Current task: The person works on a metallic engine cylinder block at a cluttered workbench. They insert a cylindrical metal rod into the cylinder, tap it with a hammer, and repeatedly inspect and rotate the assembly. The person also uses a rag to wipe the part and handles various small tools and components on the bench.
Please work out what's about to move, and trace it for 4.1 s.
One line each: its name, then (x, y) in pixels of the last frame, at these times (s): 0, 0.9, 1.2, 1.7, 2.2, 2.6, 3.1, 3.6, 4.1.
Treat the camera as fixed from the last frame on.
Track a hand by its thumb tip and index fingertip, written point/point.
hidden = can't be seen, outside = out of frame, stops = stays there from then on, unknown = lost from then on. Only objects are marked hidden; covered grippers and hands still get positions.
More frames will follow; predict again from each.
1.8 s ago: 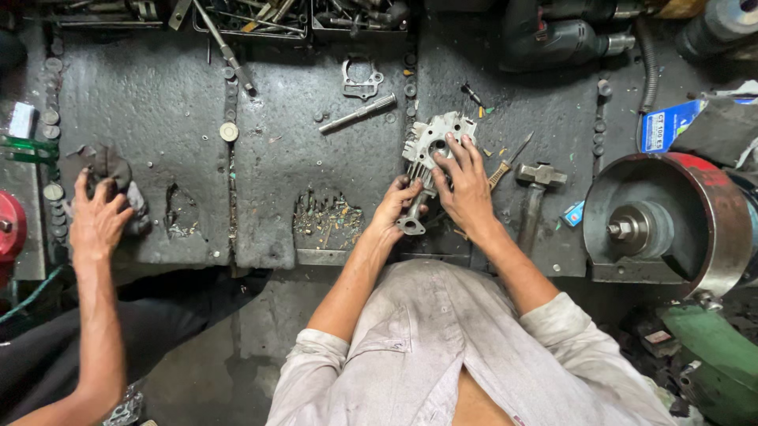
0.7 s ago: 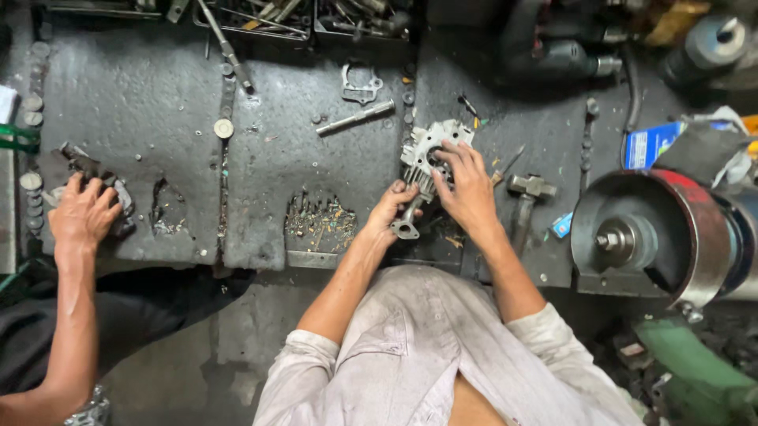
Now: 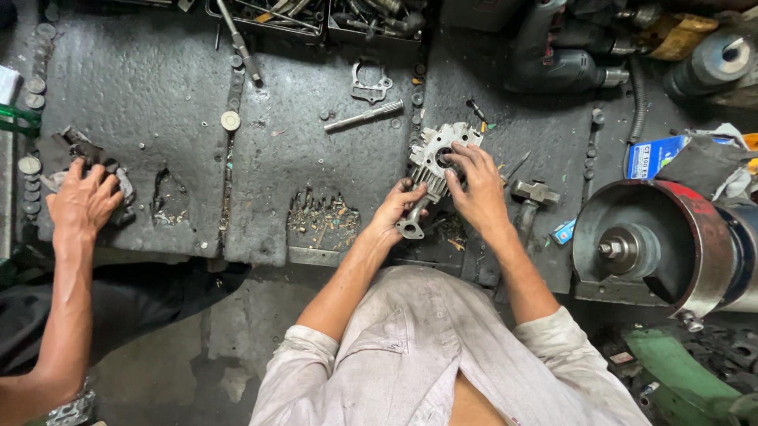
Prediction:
finned metal cylinder head: (441, 155) (447, 153) (450, 155) (454, 154) (449, 161) (454, 163) (459, 201) (462, 219) (462, 219)
small engine valve: (476, 109) (476, 109) (476, 109) (476, 109) (476, 109) (476, 109) (476, 109) (459, 136) (440, 168)
left hand: (421, 187)/(414, 183) (420, 188)/(415, 182) (419, 188)/(412, 184) (419, 187)/(412, 182) (416, 190)/(406, 192) (411, 189)/(407, 194) (419, 131)/(412, 99) (373, 180)/(367, 163) (422, 198)/(417, 171)
right hand: (444, 176)/(445, 160) (437, 178)/(442, 159) (443, 169)/(444, 156) (446, 170)/(447, 157) (437, 163)/(452, 150) (554, 82)/(554, 70) (515, 134)/(529, 135) (471, 108)/(466, 96) (458, 175)/(465, 162)

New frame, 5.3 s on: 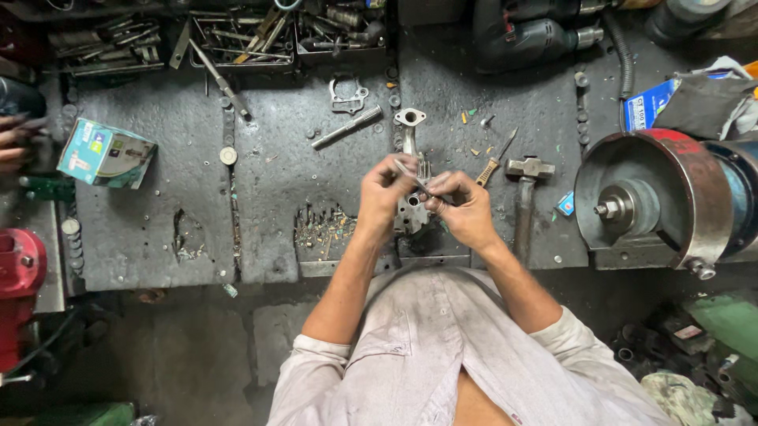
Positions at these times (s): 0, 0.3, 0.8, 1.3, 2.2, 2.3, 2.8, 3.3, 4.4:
finned metal cylinder head: (410, 208) (410, 208) (410, 208) (410, 208) (410, 208) (410, 208) (388, 176) (384, 188) (405, 195)
small engine valve: (417, 181) (423, 185) (477, 175) (469, 150) (459, 119) stops
left hand: (420, 182)/(419, 182) (412, 175)/(431, 174) (476, 220)/(474, 200) (480, 293)/(477, 259) (377, 207)/(366, 207) (386, 205)/(373, 205) (402, 185)/(384, 180) (386, 213)/(353, 169) (390, 178)/(379, 166)
right hand: (427, 204)/(437, 195) (423, 206)/(438, 197) (473, 181)/(496, 180) (475, 138)/(456, 121) (455, 155)/(458, 144) (440, 176)/(445, 161) (418, 156)/(416, 149) (443, 190)/(435, 184) (419, 206)/(433, 192)

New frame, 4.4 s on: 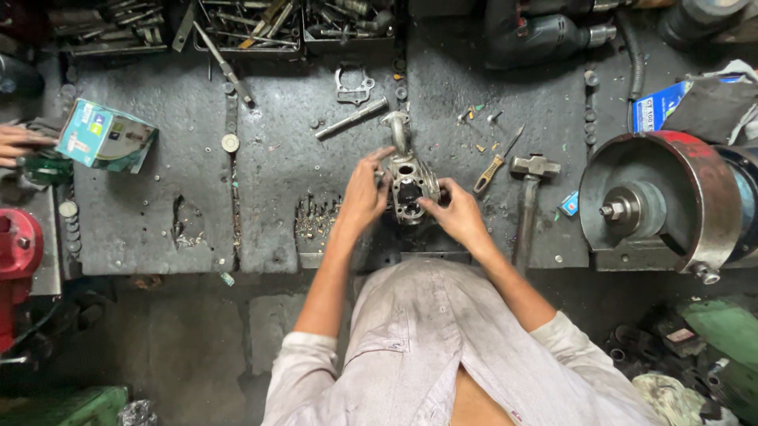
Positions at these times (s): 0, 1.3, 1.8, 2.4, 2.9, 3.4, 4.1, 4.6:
finned metal cylinder head: (410, 189) (442, 154) (443, 181) (443, 185) (445, 183) (447, 189) stops
left hand: (392, 171)/(382, 159) (444, 188)/(422, 177) (432, 189)/(415, 181) (429, 199)/(411, 196) (436, 197)/(415, 190) (436, 202)/(415, 195) (433, 165)/(439, 151) (432, 149)/(435, 140)
right hand: (420, 201)/(434, 187) (459, 160)/(468, 137) (451, 199)/(464, 187) (454, 204)/(462, 191) (459, 204)/(468, 196) stops

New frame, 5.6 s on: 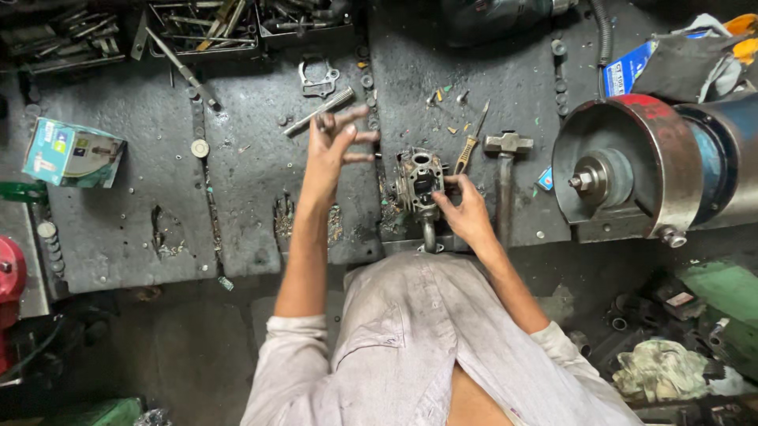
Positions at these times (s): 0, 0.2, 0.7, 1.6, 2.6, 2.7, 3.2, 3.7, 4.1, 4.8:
short metal valve guide: hidden hidden hidden (406, 228) (428, 215) (428, 215) (398, 186) (393, 183) (390, 187) hidden
left hand: (349, 123)/(339, 118) (352, 162)/(338, 165) (398, 246)/(397, 226) (365, 276)/(362, 259) (424, 222)/(422, 211) (421, 220)/(420, 208) (388, 193)/(388, 179) (384, 189)/(383, 177) (381, 192)/(380, 180) (423, 150)/(422, 141)
right hand: (434, 195)/(447, 180) (435, 194)/(448, 177) (390, 232)/(391, 217) (410, 233)/(419, 220) (434, 222)/(434, 207) (437, 219)/(436, 204) (437, 180)/(441, 153) (423, 172)/(425, 159) (425, 164)/(429, 152) (449, 179)/(449, 155)

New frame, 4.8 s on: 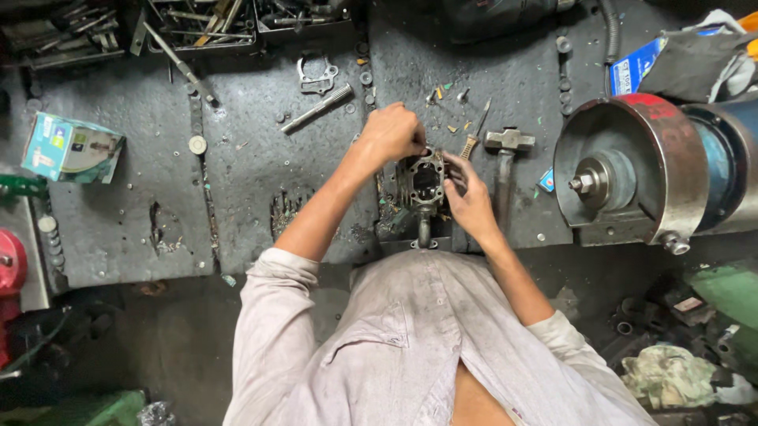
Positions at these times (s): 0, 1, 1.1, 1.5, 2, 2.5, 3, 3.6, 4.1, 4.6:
left hand: (420, 151)/(419, 142) (417, 151)/(422, 142) (418, 151)/(425, 142) (422, 147)/(422, 132) (420, 176)/(421, 151) (418, 187)/(421, 157) (416, 185)/(422, 155) (414, 180)/(423, 153) (412, 168)/(419, 160) (413, 167)/(416, 161)
right hand: (447, 181)/(447, 156) (452, 190)/(452, 167) (452, 190)/(451, 168) (450, 188)/(449, 169) stops

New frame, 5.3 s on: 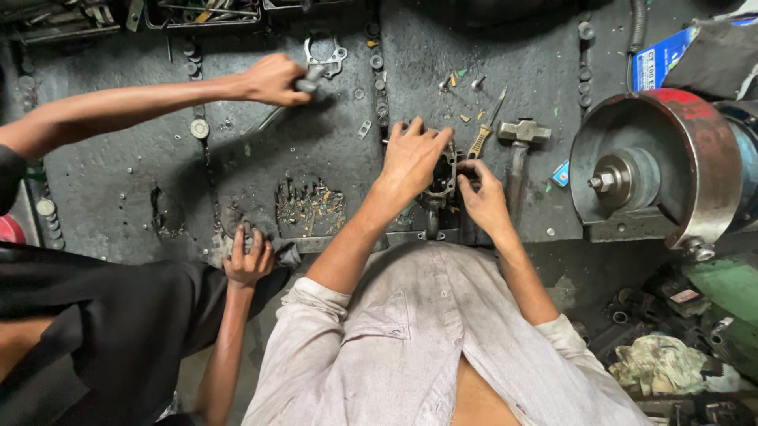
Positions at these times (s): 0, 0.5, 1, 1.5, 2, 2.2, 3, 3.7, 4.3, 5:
long tapered steel punch: hidden hidden hidden hidden hidden hidden outside (307, 118) (341, 155) (384, 125)
left hand: (424, 159)/(446, 133) (429, 158)/(452, 121) (439, 167)/(450, 140) (339, 22)/(333, 1) outside outside outside (277, 89)/(303, 63) (301, 147)/(311, 123) (355, 91)/(384, 83)
right hand: (460, 176)/(460, 166) (462, 175)/(461, 166) (460, 170)/(462, 162) (459, 169)/(460, 160) (481, 191)/(476, 183) (487, 199)/(482, 190) (473, 205)/(468, 198) (468, 198)/(460, 191) (498, 166)/(492, 156) (439, 159)/(442, 142)

